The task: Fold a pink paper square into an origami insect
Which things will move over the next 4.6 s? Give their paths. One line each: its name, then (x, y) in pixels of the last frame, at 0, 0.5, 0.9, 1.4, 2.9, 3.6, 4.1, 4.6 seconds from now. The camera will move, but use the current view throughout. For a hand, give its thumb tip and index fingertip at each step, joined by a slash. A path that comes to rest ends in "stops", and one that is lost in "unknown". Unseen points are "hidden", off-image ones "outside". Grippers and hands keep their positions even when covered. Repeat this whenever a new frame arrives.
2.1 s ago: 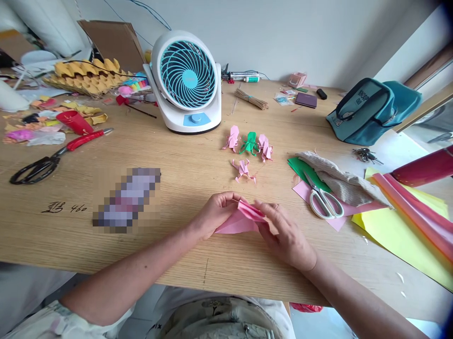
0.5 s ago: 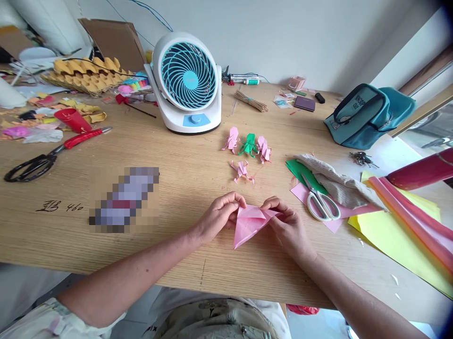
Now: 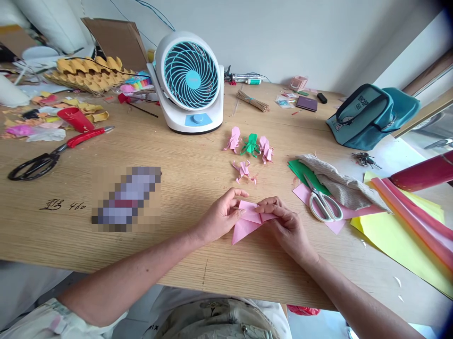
folded pink origami paper: (248, 219) (249, 220) (251, 219) (250, 217) (262, 224) (264, 227) (264, 233) (270, 237)
left hand: (247, 211)/(248, 199) (242, 213)/(252, 199) (247, 213)/(249, 213) (245, 209)/(248, 206) (249, 218)/(247, 226) (249, 218)/(243, 227) (251, 225)/(242, 234) (256, 227)/(247, 236)
right hand: (267, 216)/(255, 215) (260, 216)/(257, 219) (258, 216)/(259, 220) (260, 223)/(264, 228) (261, 214)/(260, 217) (257, 218)/(257, 221) (254, 220)/(259, 228) (261, 224)/(265, 232)

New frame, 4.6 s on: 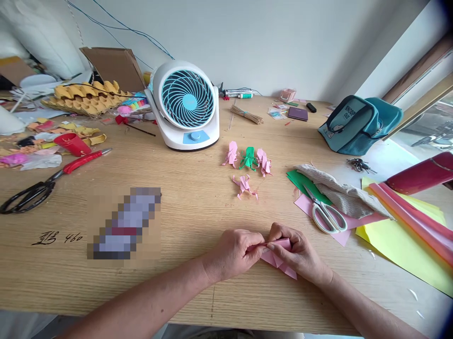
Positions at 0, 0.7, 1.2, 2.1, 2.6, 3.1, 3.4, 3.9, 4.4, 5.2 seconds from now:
folded pink origami paper: (278, 256) (280, 258) (279, 258) (276, 254) (271, 243) (262, 238) (262, 239) (264, 240) (262, 239) (258, 234)
left hand: (262, 246)/(254, 256) (267, 250)/(257, 260) (266, 253)/(255, 262) (264, 241)/(251, 251) (259, 229)/(254, 237) (257, 227)/(253, 233) (255, 226)/(252, 234) (256, 226)/(251, 236) (255, 225)/(250, 236) (251, 221)/(247, 231)
right hand: (267, 243)/(272, 250) (270, 248)/(275, 255) (270, 248)/(277, 256) (268, 238)/(273, 247) (267, 235)/(268, 234) (259, 229)/(264, 233) (263, 225)/(263, 233) (264, 224)/(265, 235) (264, 225)/(266, 236) (261, 227)/(265, 237)

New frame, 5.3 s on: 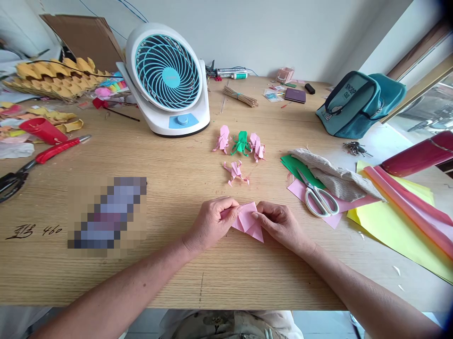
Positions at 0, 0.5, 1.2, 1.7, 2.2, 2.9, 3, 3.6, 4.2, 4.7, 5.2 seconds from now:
folded pink origami paper: (248, 220) (250, 217) (251, 217) (251, 218) (249, 221) (238, 208) (239, 209) (238, 209) (239, 220) (245, 244) (238, 245)
left hand: (240, 207)/(236, 218) (241, 208)/(238, 215) (239, 209)/(237, 216) (240, 211)/(237, 220) (244, 211)/(240, 220) (230, 197)/(221, 211) (230, 197)/(218, 212) (232, 200)/(224, 214) (238, 207)/(241, 206) (238, 210)/(240, 213) (229, 210)/(227, 214)
right hand: (250, 216)/(255, 224) (252, 213)/(260, 223) (254, 212)/(259, 223) (253, 212)/(258, 224) (250, 215)/(256, 227) (250, 219)/(263, 230) (251, 219)/(266, 230) (256, 227)/(252, 211) (254, 225)/(238, 213) (250, 235)/(245, 233) (250, 243)/(240, 240)

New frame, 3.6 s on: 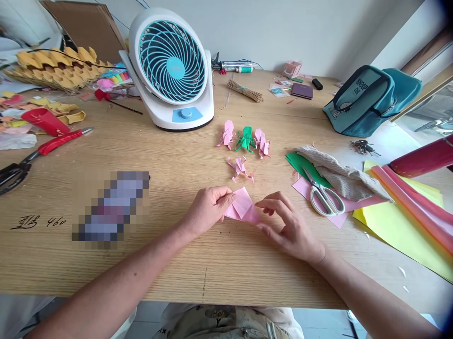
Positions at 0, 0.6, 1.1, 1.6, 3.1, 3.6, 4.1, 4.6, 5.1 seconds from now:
folded pink origami paper: (242, 205) (243, 217) (249, 241) (242, 242) (248, 228) (248, 231) (245, 231) stops
left hand: (236, 196)/(228, 210) (242, 203)/(245, 202) (242, 207)/(244, 210) (233, 206)/(231, 210) (237, 220)/(242, 221) (236, 216)/(239, 220) (231, 211)/(230, 214) (228, 206)/(226, 210) (228, 203)/(224, 209)
right hand: (261, 224)/(257, 208) (259, 222)/(243, 210) (254, 232)/(249, 230) (254, 240)/(244, 237) (264, 220)/(257, 220) (257, 228)/(258, 226) (258, 222)/(263, 228) stops

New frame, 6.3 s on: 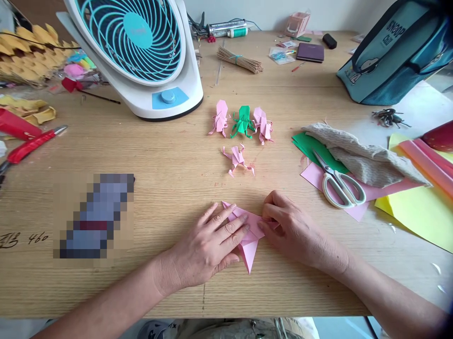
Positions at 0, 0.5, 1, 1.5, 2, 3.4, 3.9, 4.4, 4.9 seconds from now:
folded pink origami paper: (246, 233) (247, 232) (247, 231) (247, 230) (248, 231) (256, 223) (254, 218) (250, 220) (256, 224)
left hand: (241, 260)/(250, 230) (237, 252)/(248, 230) (233, 247)/(242, 221) (236, 250)/(239, 214) (239, 251)/(240, 212) (245, 248)/(251, 216) (239, 242)/(242, 211) (237, 237)/(236, 206) (236, 235)/(237, 205)
right hand: (264, 220)/(270, 230) (266, 222)/(273, 232) (268, 222)/(274, 232) (267, 223)/(273, 234) (269, 224)/(273, 235) (253, 291)/(245, 249) (234, 273)/(243, 228) (241, 265)/(250, 225) (265, 250)/(277, 215)

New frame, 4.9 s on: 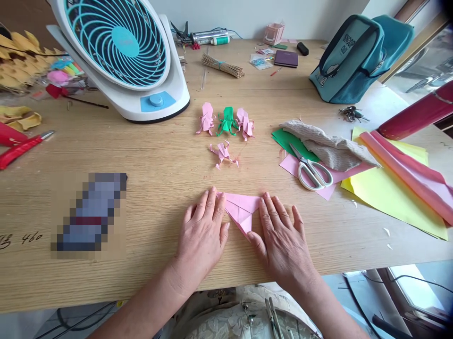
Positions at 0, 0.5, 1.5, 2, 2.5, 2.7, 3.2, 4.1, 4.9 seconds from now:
folded pink origami paper: (241, 209) (236, 208) (246, 209) (244, 208) (240, 199) (239, 196) (237, 196) (234, 203) (248, 200)
left hand: (224, 220)/(224, 194) (224, 219)/(222, 194) (249, 243)/(250, 208) (247, 236)/(244, 201) (233, 210)/(240, 193) (227, 207)/(239, 192) (222, 204)/(229, 204) (225, 201)/(231, 203) (239, 218)/(246, 196)
right hand: (249, 230)/(259, 200) (235, 236)/(240, 202) (259, 236)/(264, 198) (252, 239)/(251, 208) (247, 214)/(236, 198) (252, 207)/(241, 200) (255, 206)/(249, 205) (245, 205)/(238, 184) (253, 198)/(257, 196)

